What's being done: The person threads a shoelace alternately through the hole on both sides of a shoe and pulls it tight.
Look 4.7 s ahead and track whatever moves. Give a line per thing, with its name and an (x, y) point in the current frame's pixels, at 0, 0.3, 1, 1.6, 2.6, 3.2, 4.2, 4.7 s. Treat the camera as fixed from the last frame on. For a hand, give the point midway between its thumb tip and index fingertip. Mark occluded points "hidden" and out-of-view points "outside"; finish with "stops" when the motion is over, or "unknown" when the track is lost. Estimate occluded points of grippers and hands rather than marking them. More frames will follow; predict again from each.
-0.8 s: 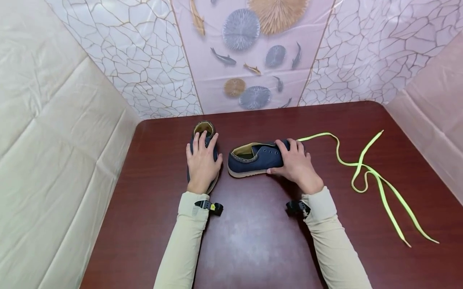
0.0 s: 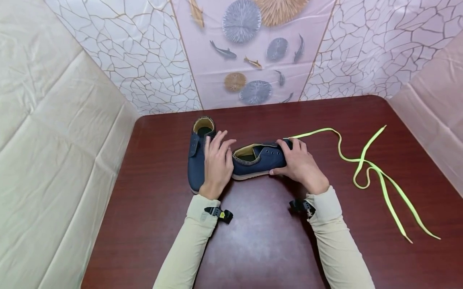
left hand: (238, 144) (254, 160) (251, 165) (244, 162) (280, 163) (286, 168) (271, 162) (270, 163)
right hand: (278, 156) (278, 160) (308, 155) (307, 142) (309, 148) (308, 135) (278, 158) (282, 162)

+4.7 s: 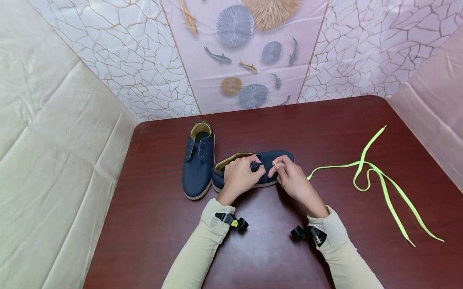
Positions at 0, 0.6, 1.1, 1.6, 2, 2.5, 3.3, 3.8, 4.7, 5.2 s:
navy blue shoe: (256, 169) (255, 169) (255, 169) (255, 176) (255, 180) (253, 186) (250, 188) (249, 185) (248, 188) (245, 187)
neon yellow shoelace: (353, 165) (355, 165) (355, 167) (352, 169) (352, 172) (352, 173) (350, 174) (315, 187) (306, 190) (276, 185)
left hand: (266, 166) (267, 166) (269, 168) (261, 169) (261, 178) (266, 179) (263, 175) (246, 147) (238, 144) (251, 154)
right hand: (278, 165) (274, 171) (272, 175) (267, 177) (268, 183) (269, 183) (267, 178) (268, 180) (264, 164) (254, 158)

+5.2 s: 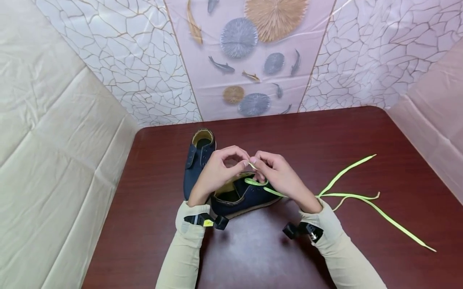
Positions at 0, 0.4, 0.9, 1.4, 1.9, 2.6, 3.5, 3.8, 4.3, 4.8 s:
neon yellow shoelace: (279, 193) (283, 194) (284, 194) (272, 189) stops
left hand: (253, 162) (261, 163) (265, 173) (255, 168) stops
right hand: (256, 166) (260, 166) (262, 168) (257, 176) (261, 175) stops

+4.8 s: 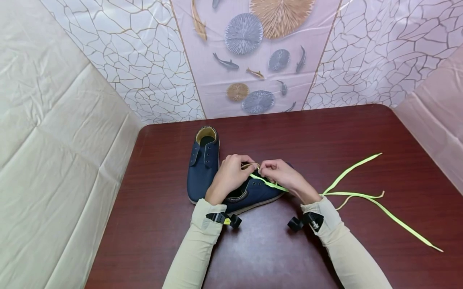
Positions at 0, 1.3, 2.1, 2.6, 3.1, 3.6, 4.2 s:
neon yellow shoelace: (276, 187) (275, 187) (277, 188) (276, 187) (272, 186) (268, 185) (244, 164)
left hand: (261, 165) (258, 166) (259, 166) (245, 148) (211, 134) (180, 129) (139, 140)

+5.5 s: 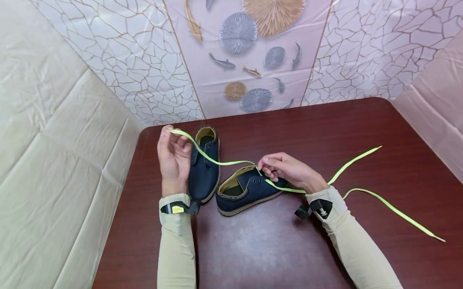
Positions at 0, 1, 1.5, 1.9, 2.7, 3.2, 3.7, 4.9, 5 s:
neon yellow shoelace: (246, 162) (271, 184) (272, 184) (268, 181) (268, 170) (266, 171) (265, 172) stops
left hand: (177, 130) (259, 160) (261, 163) (253, 176) (262, 180) (262, 179) (262, 178) (253, 167) (246, 162)
right hand: (264, 165) (263, 167) (261, 169) (264, 169) (271, 180) (270, 185) (269, 185) (267, 181) (268, 181)

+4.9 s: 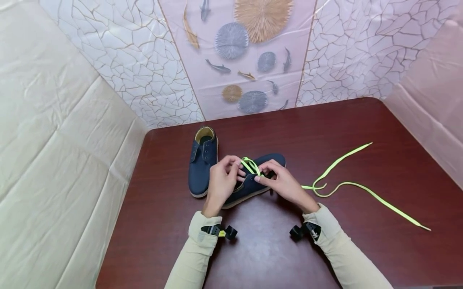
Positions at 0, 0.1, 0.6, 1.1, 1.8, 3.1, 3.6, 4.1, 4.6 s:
neon yellow shoelace: (255, 168) (254, 168) (253, 169) (252, 168) (253, 168) (248, 183) (248, 184) (244, 182) (239, 179)
left hand: (246, 162) (239, 157) (180, 156) (198, 151) (242, 148) (240, 160) (241, 160) (237, 161) (220, 150)
right hand: (260, 175) (260, 175) (261, 176) (263, 165) (245, 153) (246, 167) (246, 166) (241, 162) (235, 166)

